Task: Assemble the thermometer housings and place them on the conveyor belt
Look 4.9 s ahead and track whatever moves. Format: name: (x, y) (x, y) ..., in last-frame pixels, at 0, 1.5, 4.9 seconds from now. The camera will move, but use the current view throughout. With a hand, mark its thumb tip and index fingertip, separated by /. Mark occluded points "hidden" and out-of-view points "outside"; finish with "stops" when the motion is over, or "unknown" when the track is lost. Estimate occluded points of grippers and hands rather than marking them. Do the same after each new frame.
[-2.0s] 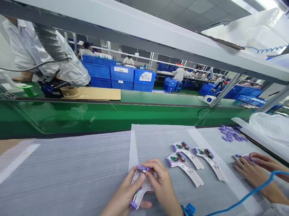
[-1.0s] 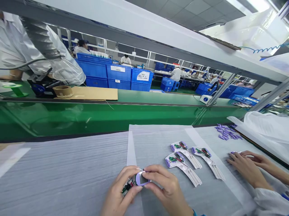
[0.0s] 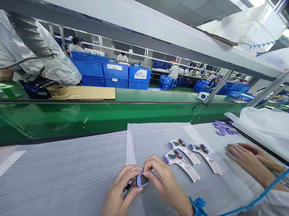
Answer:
white and purple thermometer housing: (137, 181) (137, 172) (188, 150)
left hand: (139, 184)/(143, 175) (141, 176)/(139, 163) (190, 130)/(190, 129)
right hand: (146, 170)/(145, 176) (138, 179)/(140, 166) (217, 121)/(217, 120)

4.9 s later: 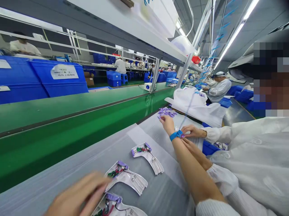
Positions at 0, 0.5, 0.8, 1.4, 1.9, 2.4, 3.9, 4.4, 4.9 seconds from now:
white and purple thermometer housing: (147, 155) (147, 155) (147, 155) (147, 152) (147, 152) (147, 154) (168, 135) (168, 135) hidden
small purple plastic trigger: hidden (165, 179) (157, 184) (150, 154) (149, 154) (149, 154) hidden hidden hidden
small purple plastic trigger: hidden hidden hidden hidden hidden hidden hidden (127, 142) outside
left hand: (118, 167)/(120, 160) (155, 167)/(154, 163) (160, 178)/(158, 182) (143, 158)/(150, 152) (146, 154)/(147, 156) (145, 153)/(145, 158) unknown
right hand: (158, 119)/(159, 117) (170, 184)/(164, 176) (158, 189)/(156, 182) (153, 158)/(151, 154) (151, 157)/(149, 154) (151, 157)/(149, 158) (162, 115)/(164, 114) (129, 145)/(125, 135) outside/(98, 205)

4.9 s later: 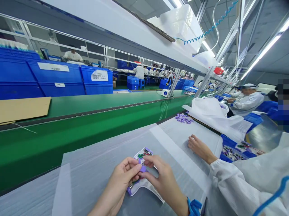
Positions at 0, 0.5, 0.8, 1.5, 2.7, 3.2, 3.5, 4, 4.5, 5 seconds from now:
white and purple thermometer housing: (143, 184) (143, 184) (143, 184) (144, 179) (190, 134) (192, 137) stops
small purple plastic trigger: (143, 169) (149, 185) (147, 181) (146, 181) hidden hidden hidden hidden hidden hidden
small purple plastic trigger: hidden hidden hidden hidden hidden hidden (173, 117) (152, 166) (146, 173) (149, 158)
left hand: (143, 162)/(138, 166) (138, 181)/(141, 186) (137, 181)/(145, 178) (143, 180)/(142, 184) unknown
right hand: (142, 173)/(143, 160) (149, 187)/(149, 183) (147, 184)/(147, 184) (148, 188)/(147, 181) (192, 131)/(194, 129) (178, 118)/(180, 117) (172, 118)/(174, 118) (153, 170)/(148, 160) (148, 178)/(147, 169) (151, 162)/(149, 158)

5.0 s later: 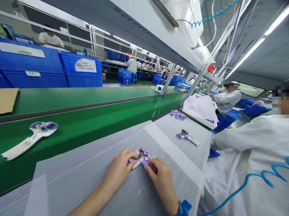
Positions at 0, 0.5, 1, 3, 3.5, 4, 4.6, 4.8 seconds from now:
white and purple thermometer housing: (141, 158) (142, 157) (142, 157) (169, 146) stops
white and purple thermometer housing: (34, 137) (34, 137) (34, 137) (73, 203) outside hidden hidden hidden
left hand: (136, 161)/(139, 161) (140, 157)/(142, 161) (140, 156)/(143, 160) unknown
right hand: (147, 165)/(145, 162) (145, 161)/(144, 161) (145, 161)/(145, 162) (81, 201)/(90, 177) outside/(70, 213) outside outside outside

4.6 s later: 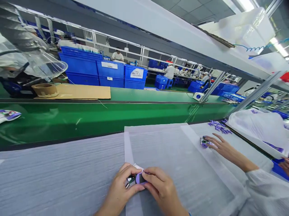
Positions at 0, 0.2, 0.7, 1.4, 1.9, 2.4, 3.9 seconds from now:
white and purple thermometer housing: (137, 178) (137, 177) (138, 177) (138, 179) (140, 172) (143, 159) (145, 162)
left hand: (145, 184)/(143, 175) (144, 184)/(143, 175) (144, 183)/(143, 174) (145, 186)/(145, 178) (140, 176)/(140, 171) (139, 168)/(135, 153) (149, 173)/(150, 154)
right hand: (146, 182)/(141, 177) (147, 181)/(142, 176) (146, 180)/(142, 172) (146, 171)/(144, 176) (147, 178)/(149, 171) (146, 170)/(152, 156) (147, 177)/(151, 155)

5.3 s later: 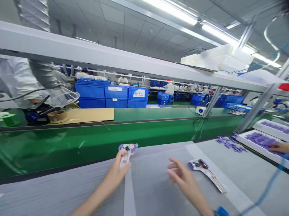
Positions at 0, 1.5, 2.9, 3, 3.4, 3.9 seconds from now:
white and purple thermometer housing: (127, 153) (138, 207) (144, 205) (143, 206) (134, 200) (135, 189)
left hand: (129, 161)/(128, 156) (146, 205)/(150, 193) (144, 209)/(149, 196) (144, 209)/(149, 196) (142, 198)/(144, 189) (133, 195)/(136, 183)
right hand: (170, 168)/(170, 160) (155, 208)/(148, 202) (153, 191)/(152, 199) (154, 192)/(151, 200) (154, 203)/(149, 210) (138, 196)/(144, 180)

